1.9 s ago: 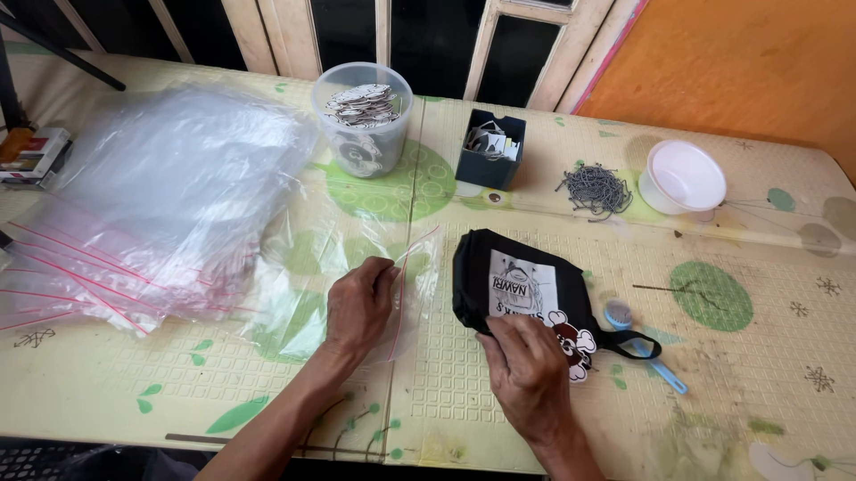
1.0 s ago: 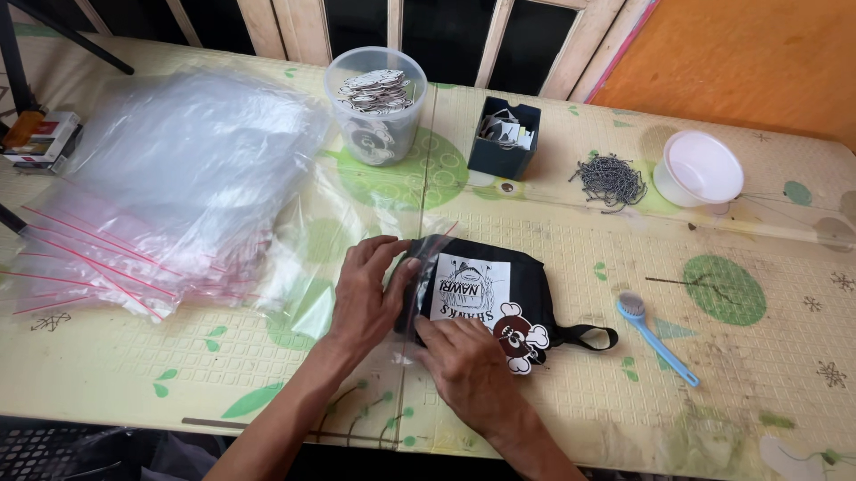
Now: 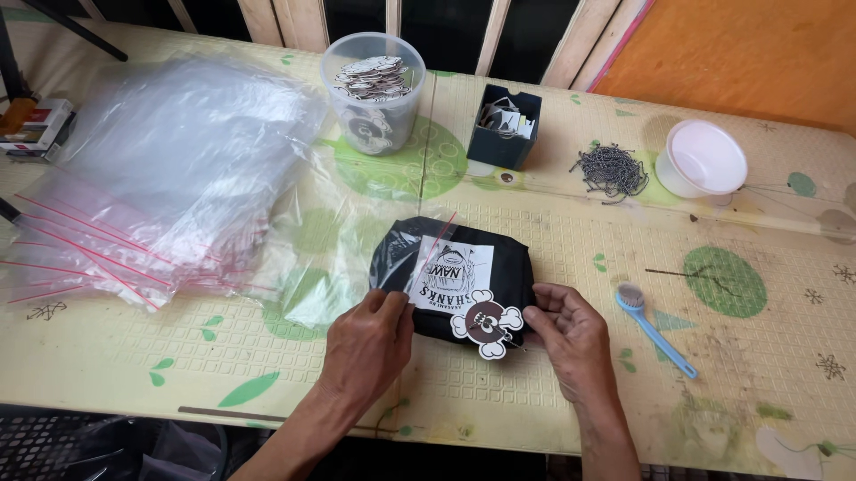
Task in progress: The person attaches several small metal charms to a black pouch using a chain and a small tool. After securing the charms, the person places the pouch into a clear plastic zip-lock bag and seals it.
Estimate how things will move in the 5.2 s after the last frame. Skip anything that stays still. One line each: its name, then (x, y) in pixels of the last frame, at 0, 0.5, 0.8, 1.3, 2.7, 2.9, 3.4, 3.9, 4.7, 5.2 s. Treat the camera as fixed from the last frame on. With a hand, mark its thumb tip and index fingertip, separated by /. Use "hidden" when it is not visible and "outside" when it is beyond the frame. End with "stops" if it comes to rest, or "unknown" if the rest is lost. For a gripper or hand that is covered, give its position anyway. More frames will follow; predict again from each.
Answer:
black pouch with white label and skull tag: (455, 281) (427, 275) (468, 288) (369, 274) (398, 271) stops
clear zip-lock bag with red strip: (334, 265) (336, 267) (344, 277) (350, 278) (422, 293) (417, 295) (417, 292) (411, 296) (409, 295) (409, 289)
left hand: (407, 306)/(400, 316) (428, 310)/(420, 315) (473, 328)/(465, 330) (447, 346)/(455, 345) (319, 283)/(310, 276) (321, 302)/(303, 290) (328, 194)/(320, 201) (329, 202)/(321, 195) (329, 191)/(321, 186) (388, 274)/(387, 225)
right hand: (526, 310)/(533, 288) (501, 305)/(508, 290) (546, 328)/(552, 315) (460, 280)/(453, 303) (530, 266)/(499, 276) (525, 258)/(494, 270) (372, 369)/(385, 348) (305, 343)/(300, 357) (301, 351)/(292, 348) (417, 315)/(433, 260)

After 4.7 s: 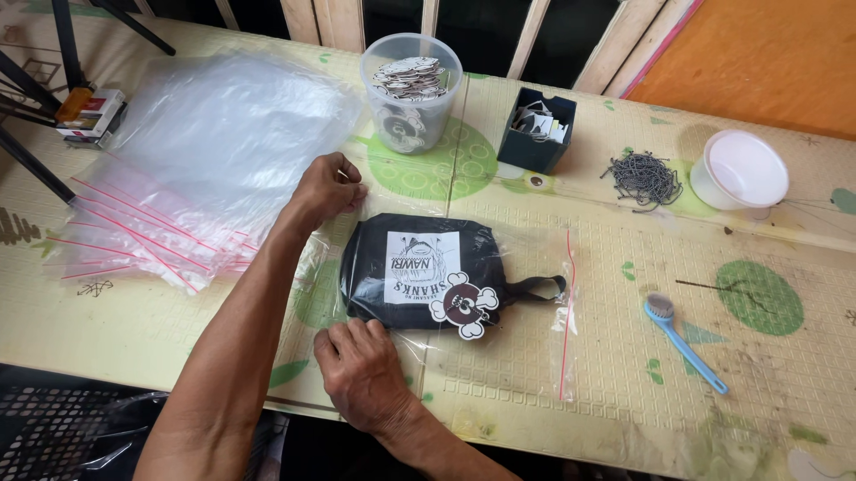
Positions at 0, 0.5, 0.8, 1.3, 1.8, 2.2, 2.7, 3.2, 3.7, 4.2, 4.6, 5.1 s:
left hand: (364, 188)/(357, 183) (421, 271)/(422, 223) (440, 297)/(428, 248) (517, 338)/(505, 261) (366, 281)/(335, 251) (351, 317)/(328, 263) (337, 309)/(326, 268) (355, 299)/(343, 270) (354, 304)/(344, 274) (353, 305)/(343, 274) (380, 299)/(370, 256) (533, 336)/(526, 290)
right hand: (335, 342)/(327, 338) (448, 314)/(466, 261) (466, 312)/(491, 259) (587, 274)/(578, 271) (546, 280)/(533, 282) (519, 305)/(510, 306) (516, 311)/(513, 304) (520, 289)/(520, 265) (504, 281)/(503, 266) (480, 275)/(474, 274) (552, 281)/(569, 257) (566, 237)/(581, 231)

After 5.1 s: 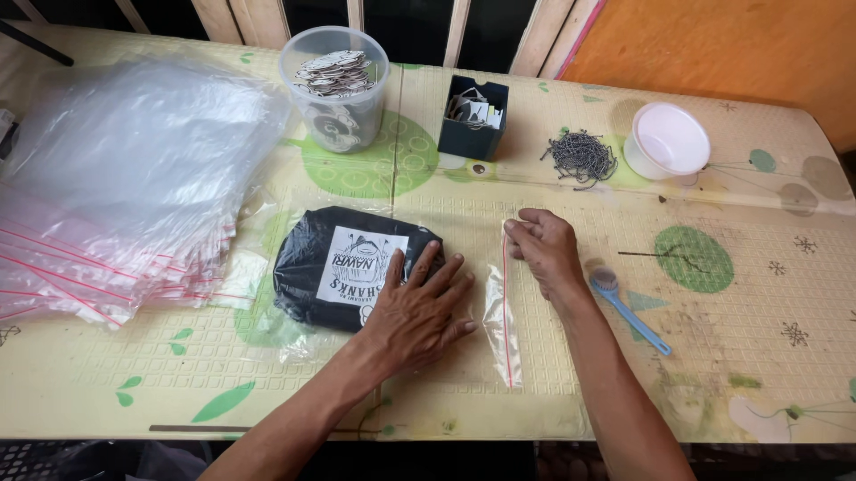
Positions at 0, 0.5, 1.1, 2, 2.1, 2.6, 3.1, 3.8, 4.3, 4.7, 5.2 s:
left hand: (479, 324)/(471, 278) (470, 228)/(473, 201) (502, 216)/(501, 191) (332, 198)/(340, 187) (316, 202)/(323, 190) (503, 206)/(508, 189) (506, 213)/(508, 195) (511, 206)/(514, 185) (509, 202)/(507, 186) stops
right hand: (507, 221)/(522, 213) (503, 219)/(515, 209) (510, 210)/(506, 213) (515, 208)/(512, 213) (512, 207)/(510, 212) (516, 206)/(509, 213) (509, 206)/(503, 211) (504, 212)/(500, 213) (509, 211)/(504, 214) (505, 212)/(500, 216) (506, 217)/(504, 222)

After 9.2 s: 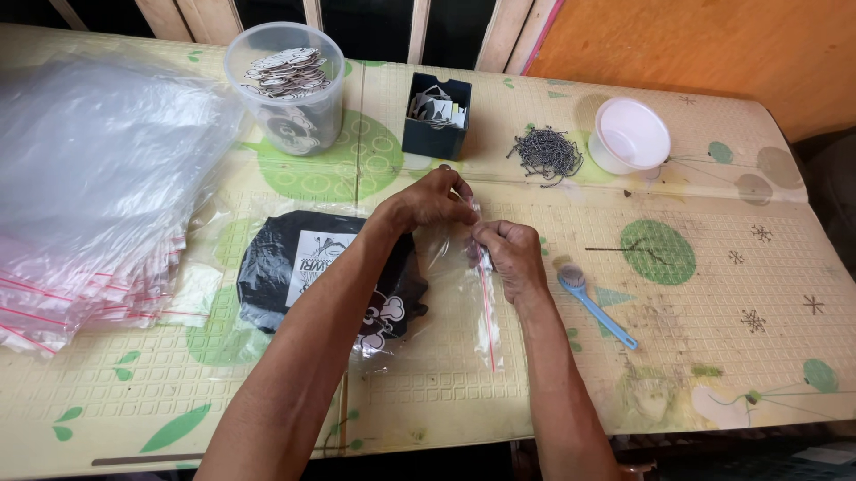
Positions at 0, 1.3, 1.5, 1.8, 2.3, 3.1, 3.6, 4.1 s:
right hand: (468, 228)/(466, 230) (475, 234)/(473, 242) (469, 239)/(470, 247) (476, 242)/(474, 249) (475, 245)/(475, 258) (470, 248)/(469, 258) (474, 255)/(473, 267) (476, 254)/(472, 263)

